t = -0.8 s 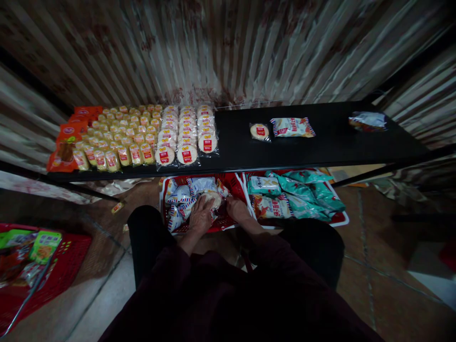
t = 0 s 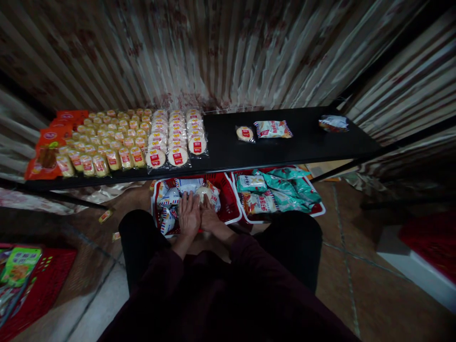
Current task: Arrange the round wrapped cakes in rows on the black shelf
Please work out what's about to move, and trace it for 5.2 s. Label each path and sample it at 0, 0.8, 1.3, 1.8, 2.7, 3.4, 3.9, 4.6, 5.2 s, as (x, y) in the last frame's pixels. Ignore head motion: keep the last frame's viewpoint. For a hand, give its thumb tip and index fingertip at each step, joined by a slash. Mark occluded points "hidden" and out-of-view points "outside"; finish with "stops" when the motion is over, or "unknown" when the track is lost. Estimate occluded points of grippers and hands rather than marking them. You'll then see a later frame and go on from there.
round wrapped cake with red label: (204, 196) (193, 201) (189, 200) (196, 203) (195, 207) (200, 209) (196, 205) stops
left hand: (197, 208)/(199, 197) (191, 209)/(192, 199) (181, 203)/(181, 197) (186, 201)/(187, 202) (193, 210)/(191, 211) (194, 213)/(192, 211) (195, 212)/(192, 205) (191, 213)/(191, 210) (189, 211)/(191, 208)

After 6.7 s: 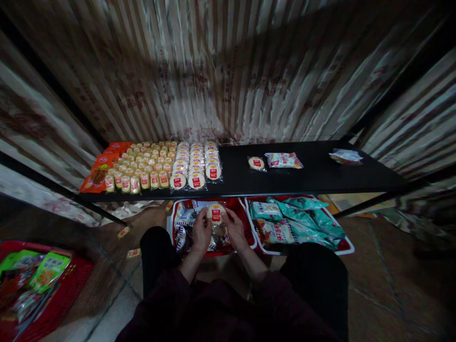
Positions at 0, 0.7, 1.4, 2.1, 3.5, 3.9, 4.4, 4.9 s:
round wrapped cake with red label: (216, 214) (216, 185) (217, 181) (217, 179) stops
left hand: (210, 220)/(208, 208) (209, 193)/(208, 181) (211, 191)/(210, 177) (212, 193)/(213, 180) (216, 197)/(218, 184) (216, 204)/(222, 194) (216, 236)/(217, 223) (219, 242)/(222, 226)
right hand: (223, 212)/(222, 208) (223, 187)/(225, 180) (223, 183)/(225, 178) (225, 180)/(225, 175) (220, 182)/(223, 174) (227, 187)/(228, 181) (226, 221)/(225, 215) (224, 223)/(225, 223)

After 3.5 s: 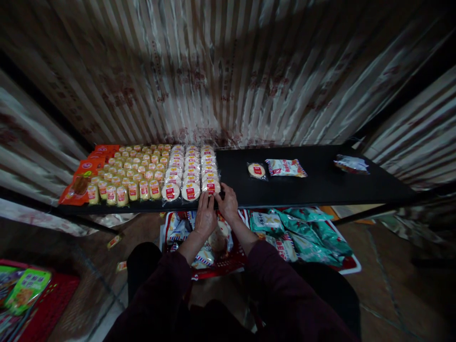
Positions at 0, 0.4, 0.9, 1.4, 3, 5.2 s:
round wrapped cake with red label: (222, 231) (222, 231) (218, 231) (217, 230) (214, 246) (211, 245)
left hand: (212, 211)/(215, 196) (212, 221)/(219, 209) (212, 253)/(213, 237) (215, 261)/(218, 241) (210, 269)/(210, 252) (208, 252)/(206, 250)
right hand: (216, 193)/(220, 184) (225, 200)/(225, 193) (223, 235)/(222, 227) (221, 238)/(222, 237) (222, 252)/(225, 247) (216, 250)/(220, 247)

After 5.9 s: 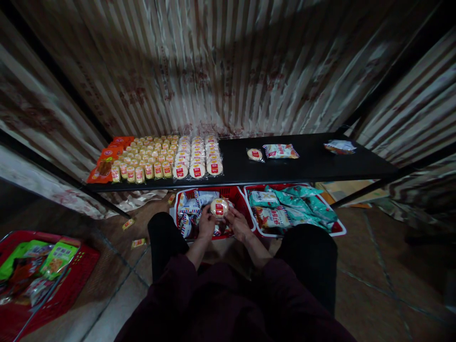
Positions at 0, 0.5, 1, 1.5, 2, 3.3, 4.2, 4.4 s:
round wrapped cake with red label: (219, 207) (221, 203) (220, 195) (217, 181) (217, 173) stops
left hand: (215, 216)/(211, 206) (215, 209)/(214, 202) (215, 200)/(213, 194) (213, 188)/(210, 178) (212, 181)/(209, 169) (217, 188)/(218, 175) stops
right hand: (224, 214)/(224, 207) (227, 207)/(228, 202) (226, 197)/(226, 195) (224, 182)/(223, 179) (223, 173)/(222, 171) (221, 173)/(225, 166) stops

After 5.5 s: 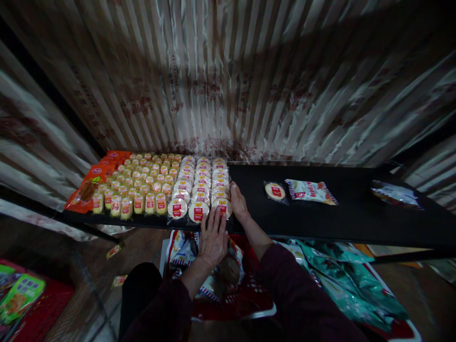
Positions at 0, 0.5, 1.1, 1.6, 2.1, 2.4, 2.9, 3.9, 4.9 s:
left hand: (226, 233)/(226, 215) (226, 232)/(227, 214) (229, 221)/(230, 203) (215, 215)/(214, 197) (192, 201)/(189, 189) (193, 201)/(190, 189) (194, 200)/(191, 187) (203, 204)/(199, 189) (192, 191)/(192, 179)

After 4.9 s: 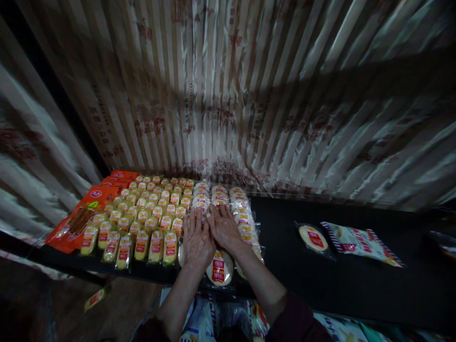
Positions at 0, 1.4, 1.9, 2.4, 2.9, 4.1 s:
left hand: (209, 231)/(208, 214) (215, 231)/(212, 214) (215, 228)/(212, 213) (262, 269)/(255, 243) stops
right hand: (208, 214)/(211, 206) (208, 200)/(213, 195) (210, 199)/(214, 190) (241, 207)/(243, 198) (238, 207)/(237, 200) (253, 205)/(250, 200)

